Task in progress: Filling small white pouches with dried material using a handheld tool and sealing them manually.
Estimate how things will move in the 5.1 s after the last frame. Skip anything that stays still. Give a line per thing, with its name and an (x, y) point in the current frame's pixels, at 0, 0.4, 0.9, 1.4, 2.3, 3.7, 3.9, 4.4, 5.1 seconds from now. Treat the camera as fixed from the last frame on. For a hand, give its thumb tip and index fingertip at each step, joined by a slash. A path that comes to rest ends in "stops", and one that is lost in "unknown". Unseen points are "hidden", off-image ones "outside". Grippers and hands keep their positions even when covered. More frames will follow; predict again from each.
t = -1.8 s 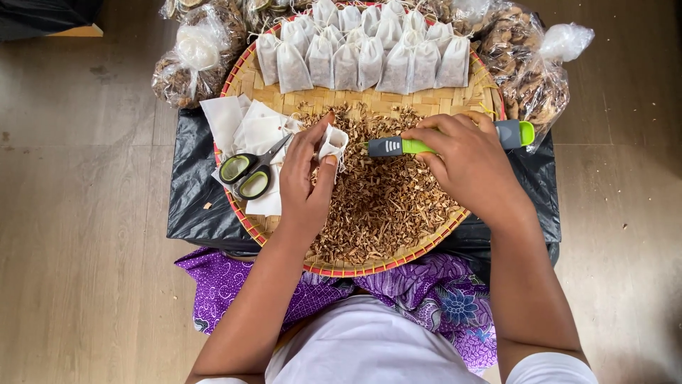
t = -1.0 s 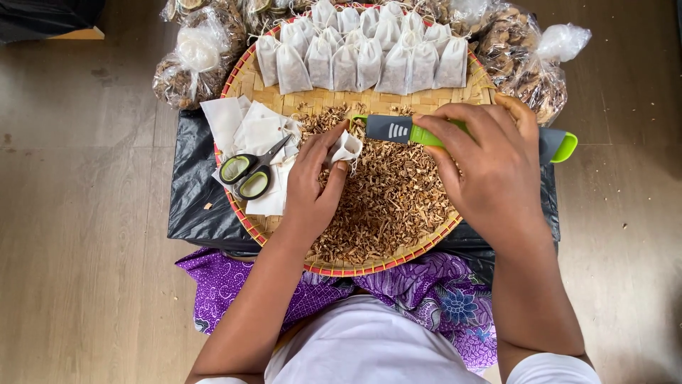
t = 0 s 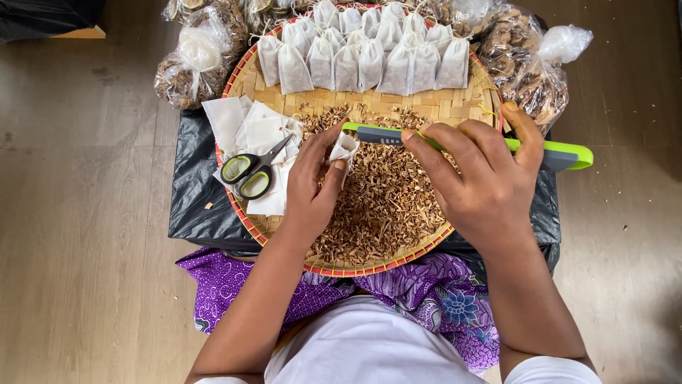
green and gray measuring spoon: (469, 144) (470, 143) (465, 125) (442, 123) (467, 130) (454, 147) (434, 154) stops
small white drawstring pouch: (343, 149) (344, 149) (333, 146) (336, 145) (344, 149) (347, 150) (347, 153) (370, 170) (394, 179)
left hand: (344, 158)/(346, 123) (345, 160)/(347, 123) (330, 157)/(330, 113) (331, 158)/(333, 116) (340, 168)/(345, 124) (344, 167)/(348, 126) (343, 163)/(349, 124) (366, 178)/(373, 137) (389, 196)/(406, 147)
right hand: (428, 143)/(411, 134) (422, 141)/(409, 135) (434, 123)/(423, 112) (413, 139)/(401, 127) (441, 146)/(426, 122) (424, 145)/(421, 124) (407, 153)/(405, 136) (369, 199)/(385, 173) (399, 181)/(404, 174)

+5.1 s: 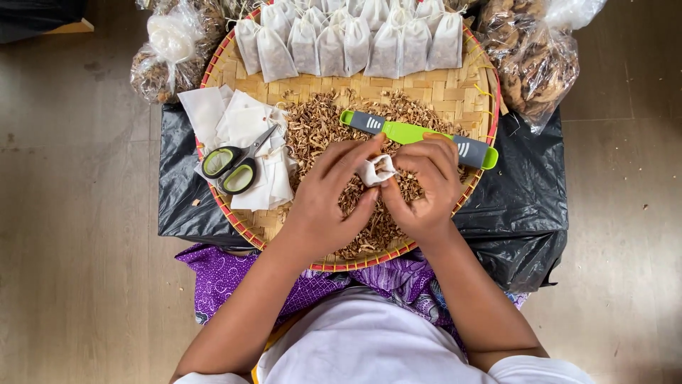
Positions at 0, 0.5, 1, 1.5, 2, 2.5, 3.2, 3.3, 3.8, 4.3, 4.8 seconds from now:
green and gray measuring spoon: (420, 137) (420, 137) (420, 137) (414, 137) (426, 167) (488, 181) (439, 169) (438, 167) (449, 167) (457, 162) (460, 157)
small white drawstring pouch: (376, 171) (363, 167) (358, 181) (312, 159) (315, 158) (319, 157) (325, 157) (327, 155) (341, 157) stops
left hand: (372, 188)/(384, 136) (341, 167)/(346, 163) (348, 180)/(349, 176) (300, 160)/(299, 155) (302, 159)/(299, 154) (305, 163)/(299, 152) (313, 164)/(306, 152) (315, 161)/(308, 150) (329, 163)/(325, 154) stops
right hand: (383, 172)/(389, 164) (380, 165)/(377, 160) (367, 181)/(364, 178) (400, 148)/(400, 126) (419, 178)/(406, 166) (478, 196)/(461, 170) (430, 186)/(415, 156) (428, 183)/(418, 154) (441, 184)/(444, 144) (446, 168)/(434, 154) (449, 155)/(442, 147)

